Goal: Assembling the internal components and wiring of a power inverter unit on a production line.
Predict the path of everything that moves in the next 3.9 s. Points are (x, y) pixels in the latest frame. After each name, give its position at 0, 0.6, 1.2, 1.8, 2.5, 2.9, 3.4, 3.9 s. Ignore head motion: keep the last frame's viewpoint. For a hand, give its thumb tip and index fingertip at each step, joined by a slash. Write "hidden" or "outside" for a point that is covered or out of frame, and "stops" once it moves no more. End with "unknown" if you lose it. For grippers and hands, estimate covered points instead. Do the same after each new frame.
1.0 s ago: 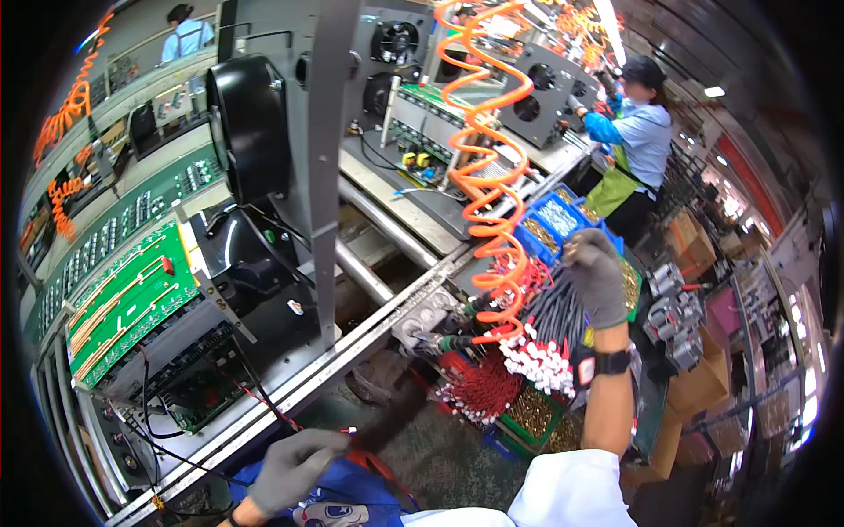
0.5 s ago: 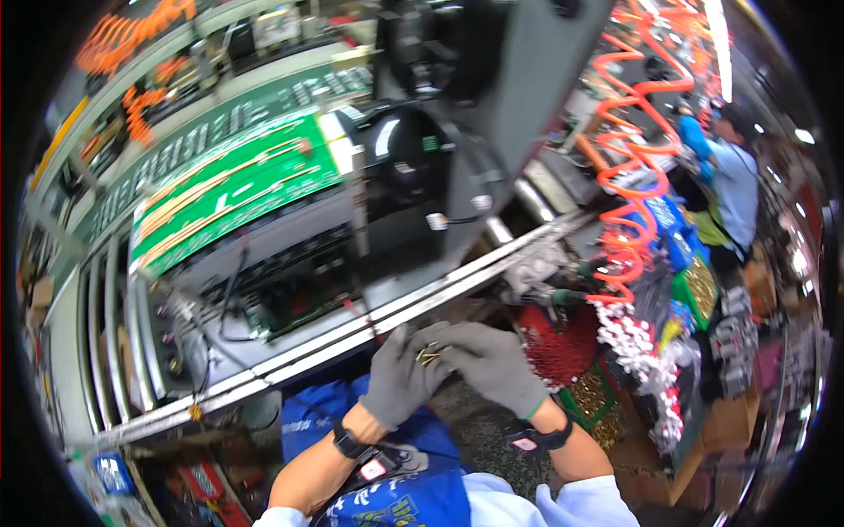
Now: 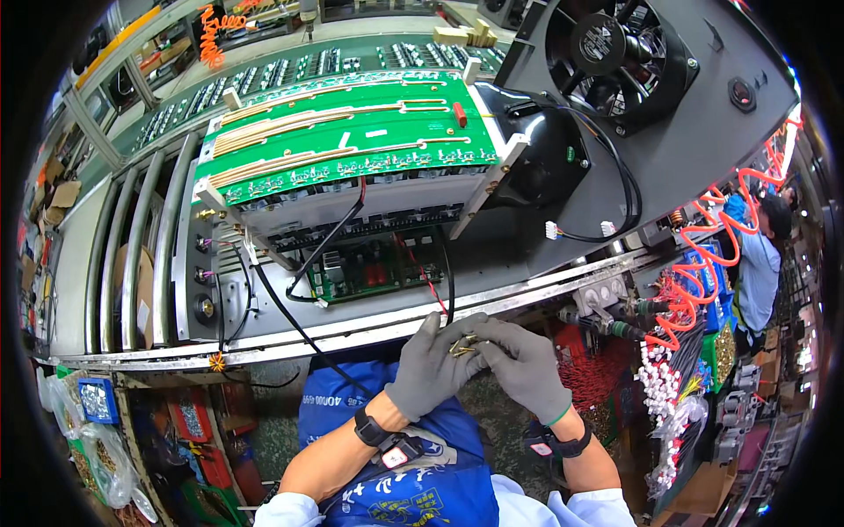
left hand: (433, 313)/(486, 318) (462, 345)/(471, 348) (457, 356)/(463, 353) (450, 352)/(452, 364) (444, 357)/(451, 367) (436, 356)/(442, 366) stops
right hand: (487, 347)/(479, 336) (766, 327)/(760, 316) (715, 368)/(713, 374) (694, 382)/(699, 386) (702, 386)/(699, 391) (714, 384)/(705, 391) (701, 393)/(703, 400) (696, 371)/(696, 376)

